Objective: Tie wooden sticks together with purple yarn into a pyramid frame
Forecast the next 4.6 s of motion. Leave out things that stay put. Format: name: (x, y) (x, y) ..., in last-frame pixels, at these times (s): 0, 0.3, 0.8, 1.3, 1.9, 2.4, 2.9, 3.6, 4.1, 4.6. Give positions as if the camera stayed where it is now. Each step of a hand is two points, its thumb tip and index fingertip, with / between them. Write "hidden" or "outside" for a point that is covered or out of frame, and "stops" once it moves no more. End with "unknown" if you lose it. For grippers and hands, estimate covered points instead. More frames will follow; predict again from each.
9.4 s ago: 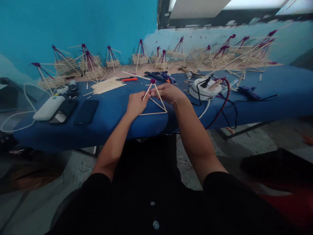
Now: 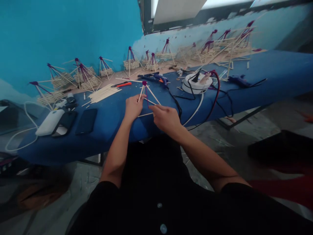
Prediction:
purple yarn strand: (147, 97) (147, 97) (148, 95) (146, 90) (147, 89) (154, 84) (145, 84) (147, 89) stops
left hand: (142, 97)/(146, 97) (143, 97)/(147, 97) (145, 101)/(148, 101) (146, 98)/(147, 100) (145, 99)/(146, 101) (144, 100)/(147, 99) (143, 99)/(147, 99) (146, 99)/(147, 104) (146, 101)/(147, 99) (147, 97)/(147, 99)
right hand: (156, 110)/(149, 107) (154, 110)/(149, 109) (154, 108)/(150, 108) (149, 109)/(152, 109) (150, 80)/(148, 95) (151, 82)/(153, 78) (146, 79)/(139, 80) (150, 99)/(145, 102) (148, 102)/(145, 105) (147, 105)/(147, 107)

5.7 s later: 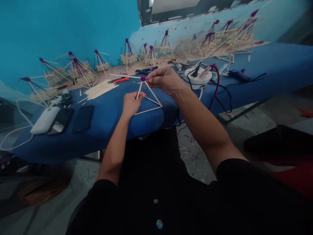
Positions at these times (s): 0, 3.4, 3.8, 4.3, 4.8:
wooden stick pyramid frame: (145, 97) (144, 90) (145, 98) stops
left hand: (144, 94)/(145, 96) (139, 87)/(136, 88) (141, 89)/(140, 90) (144, 92)/(143, 91) unknown

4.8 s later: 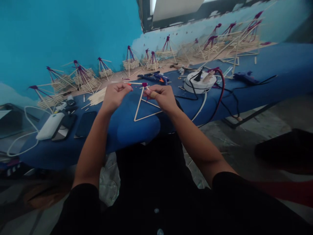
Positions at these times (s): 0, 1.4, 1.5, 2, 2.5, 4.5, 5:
right hand: (145, 92)/(144, 95) (150, 89)/(150, 94) (150, 89)/(150, 94) (149, 90)/(150, 94) (145, 91)/(149, 96) (145, 96)/(148, 98) (143, 97)/(150, 96)

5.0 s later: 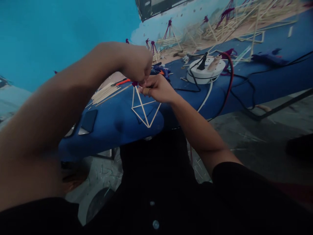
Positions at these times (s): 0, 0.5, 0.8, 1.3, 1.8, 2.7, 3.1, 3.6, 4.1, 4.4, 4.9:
purple yarn strand: (136, 84) (134, 84) (134, 85) (136, 85) (141, 84) (140, 86) (142, 85) (140, 86) (136, 87) (137, 92) (136, 89)
left hand: (138, 84)/(136, 84) (128, 80)/(130, 81) (132, 83)/(135, 84) (140, 86)/(140, 86) (149, 74)/(144, 88) (137, 100)/(138, 105) (151, 92)/(142, 94) (138, 93)/(137, 95) (139, 90)/(140, 91) (137, 95)/(139, 96) (138, 93)/(139, 96)
right hand: (136, 93)/(144, 92) (135, 93)/(141, 97) (136, 93)/(142, 97) (136, 94)/(146, 97) (140, 92)/(146, 97) (141, 91)/(144, 97) (142, 92)/(143, 96) (136, 92)/(142, 100) (136, 92)/(138, 99) (135, 93)/(139, 100) (144, 89)/(142, 98)

